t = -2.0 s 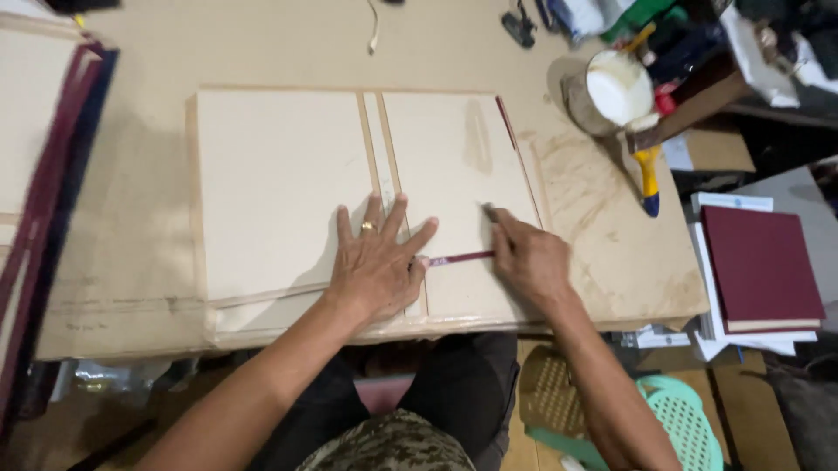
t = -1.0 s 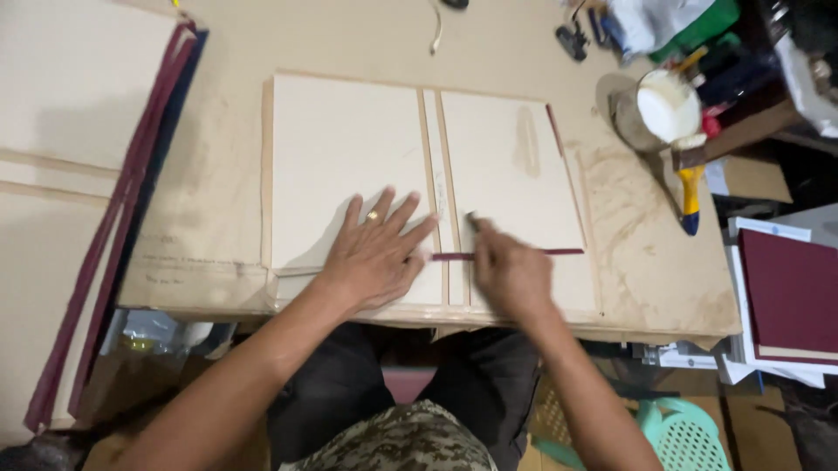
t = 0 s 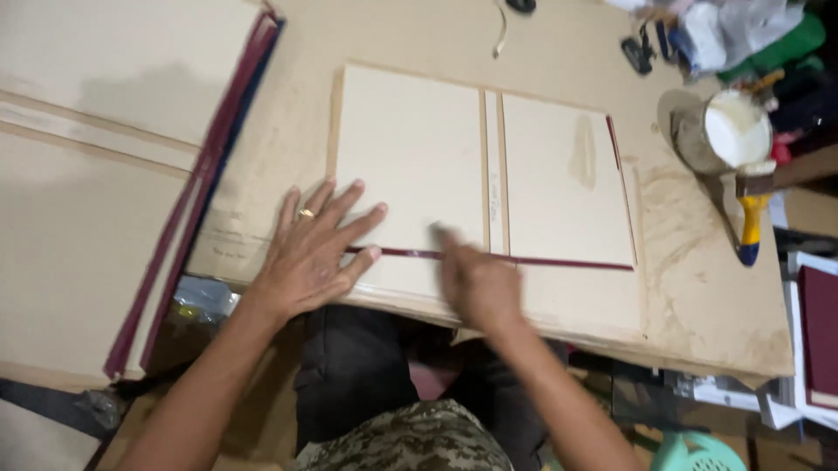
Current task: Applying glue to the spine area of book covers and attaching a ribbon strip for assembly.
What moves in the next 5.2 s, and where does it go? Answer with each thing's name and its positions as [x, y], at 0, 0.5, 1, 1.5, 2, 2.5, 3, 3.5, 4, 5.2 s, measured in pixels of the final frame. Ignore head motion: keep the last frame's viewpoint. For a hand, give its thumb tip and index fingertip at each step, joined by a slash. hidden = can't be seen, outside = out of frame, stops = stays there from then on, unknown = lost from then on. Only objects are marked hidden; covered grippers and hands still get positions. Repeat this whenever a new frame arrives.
flat brown folding tool: [443, 238] [456, 225] [347, 252] [333, 245] [515, 258] [532, 244] [589, 229] [584, 236] [611, 244] [640, 233]
left hand: [372, 254]/[386, 212] [357, 254]/[372, 210] [346, 248]/[370, 211] [335, 255]/[361, 203] [389, 242]/[390, 220] [470, 288]/[491, 261] [493, 287]/[505, 247] [501, 284]/[512, 258] [505, 283]/[509, 257] [352, 75]/[353, 66]
right hand: [440, 248]/[445, 254] [448, 250]/[449, 239] [382, 281]/[378, 252] [357, 271]/[356, 239] [514, 273]/[521, 256] [517, 263]/[522, 244] [576, 249]/[577, 230] [555, 258]/[551, 270] [595, 259]/[590, 267] [631, 237]/[628, 227]

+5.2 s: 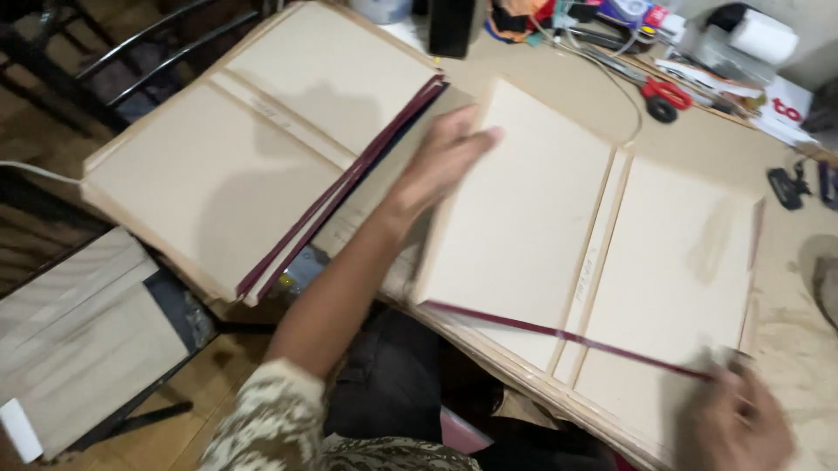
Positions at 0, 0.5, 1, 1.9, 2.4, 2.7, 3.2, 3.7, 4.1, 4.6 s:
maroon book cover with stained inner board: [592, 242] [258, 152] [317, 138] stops
maroon book cover with beige inner boards: [570, 366] [570, 366] [570, 366] [583, 295] [605, 274] [611, 252] [612, 458] [578, 256] [585, 249] [592, 245]
flat brown folding tool: [738, 373] [774, 407] [809, 442] [815, 458] [815, 458] [815, 458] [815, 458] [815, 458] [802, 442] [741, 374]
left hand: [488, 137]/[490, 131] [100, 210]/[89, 201] [351, 196]/[355, 158] [557, 162]/[546, 170] [586, 177]/[555, 157] unknown

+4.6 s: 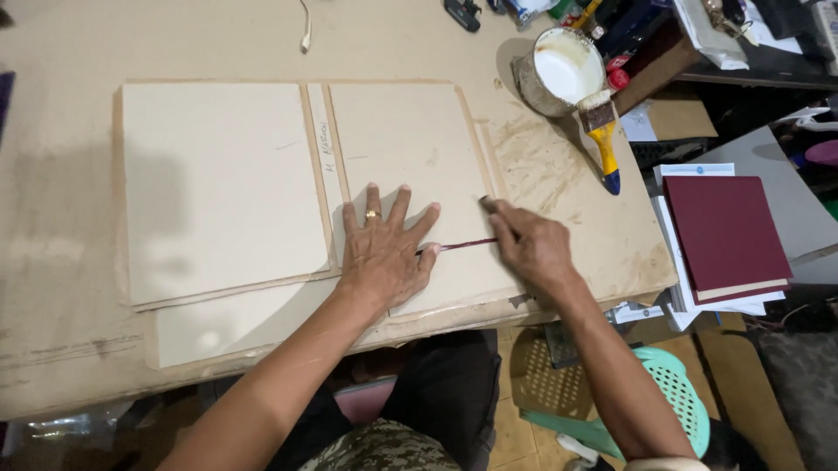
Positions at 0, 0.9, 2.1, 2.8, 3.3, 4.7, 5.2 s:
flat brown folding tool: [488, 208] [413, 269] [381, 221] [317, 240] [240, 297] [255, 242] [258, 250]
left hand: [434, 246]/[433, 214] [392, 258]/[394, 218] [332, 267]/[337, 219] [262, 290]/[268, 235] [254, 282]/[268, 237] [171, 297]/[198, 244] [182, 291]/[195, 244]
right hand: [491, 222]/[491, 214] [432, 269]/[442, 276] [394, 235]/[399, 221] [341, 252]/[350, 250] [288, 287]/[303, 285] [291, 256]/[304, 232] [298, 257]/[308, 232]

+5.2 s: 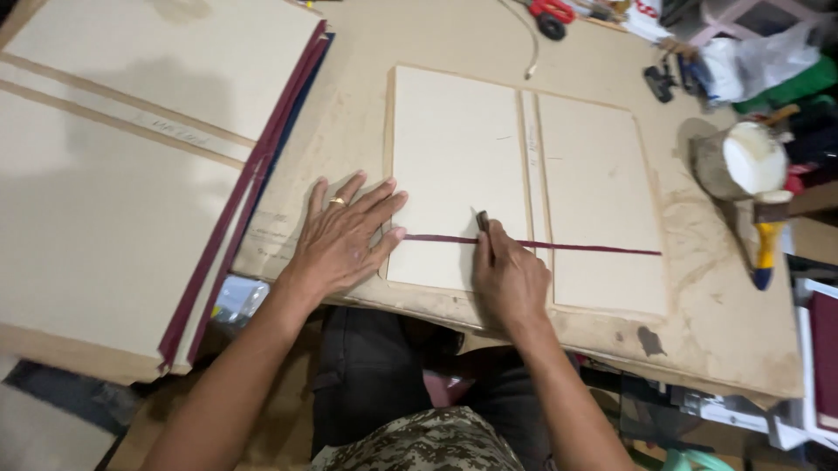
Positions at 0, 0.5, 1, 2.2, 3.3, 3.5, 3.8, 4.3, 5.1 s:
maroon book cover with beige inner boards: [526, 167] [526, 167] [533, 163] [522, 159] [522, 220] [522, 214] [557, 208] [483, 191] [507, 199]
flat brown folding tool: [483, 224] [541, 259] [585, 214] [613, 217] [716, 261] stops
left hand: [393, 235]/[406, 202] [456, 251]/[469, 230] [498, 263]/[516, 240] [422, 123]/[407, 93] [414, 176]/[407, 136] [426, 182]/[415, 124] [454, 167]/[457, 128] [509, 187]/[510, 127] [514, 171]/[510, 125]
right hand: [475, 241]/[481, 223] [531, 267]/[533, 255] [572, 224]/[563, 209] [606, 229]/[599, 216] [447, 223]/[448, 178] [442, 227]/[445, 180] [509, 226]/[522, 166] [607, 204]/[603, 209] [655, 228]/[657, 218]

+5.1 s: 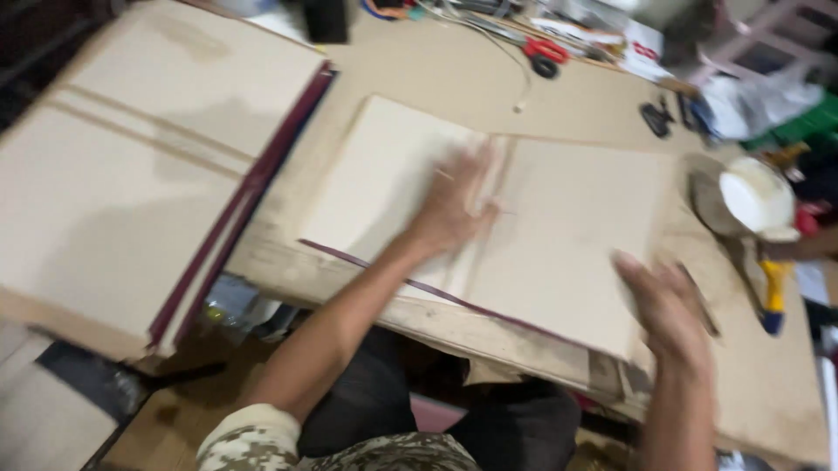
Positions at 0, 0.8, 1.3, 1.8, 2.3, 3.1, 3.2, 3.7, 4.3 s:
maroon book cover with beige inner boards: [478, 222] [236, 195] [123, 183] [226, 165] stops
maroon book cover with beige inner boards: [509, 237] [509, 237] [509, 237] [509, 237] [503, 271] stops
glue brush with yellow and blue handle: [775, 277] [775, 277] [775, 277] [775, 277] [775, 277] [828, 283] [832, 308] [542, 428] [543, 421]
right hand: [635, 261]/[642, 251] [665, 289]/[669, 286] [633, 307]/[668, 302] [646, 323]/[647, 308] [650, 362]/[654, 344] [827, 278]/[811, 278] [835, 317]/outside [526, 426]/[535, 415] [519, 422]/[528, 409]

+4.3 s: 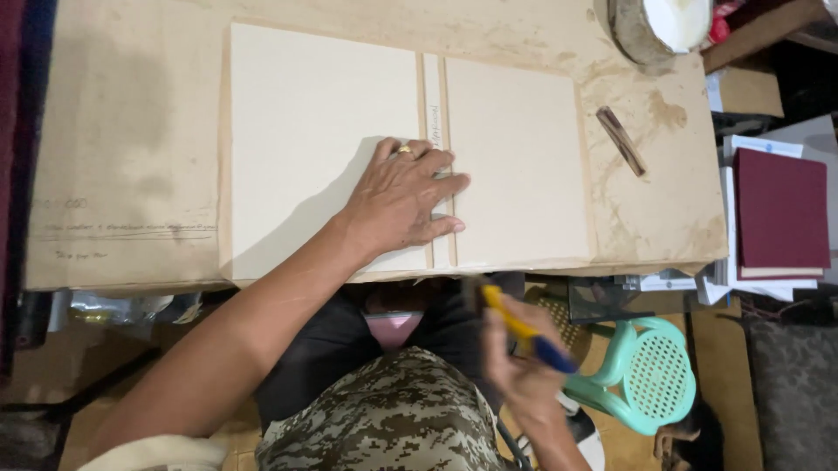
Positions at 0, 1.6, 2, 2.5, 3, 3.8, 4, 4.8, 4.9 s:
maroon book cover with beige inner boards: [426, 162] [418, 171] [411, 178] [424, 145] [455, 38] [397, 89] [389, 105] [383, 97] [383, 97]
flat brown folding tool: [621, 141] [621, 141] [621, 141] [621, 141] [621, 141] [621, 141] [621, 141] [573, 208] [601, 197]
glue brush with yellow and blue handle: [513, 322] [596, 189] [686, 89] [697, 91] stops
left hand: [458, 227]/[462, 186] [380, 163]/[391, 78] [360, 77]/[347, 46] outside/[330, 6] outside [401, 268]/[421, 180] [475, 242]/[501, 167] [510, 182]/[504, 149] [515, 192]/[503, 151]
right hand: [487, 321]/[493, 306] [581, 207]/[563, 190] [692, 100]/[673, 99] [587, 189]/[584, 158] [588, 136]/[625, 151] [563, 133]/[558, 163] [553, 131]/[540, 147] [586, 224]/[573, 200] [602, 217]/[588, 188]

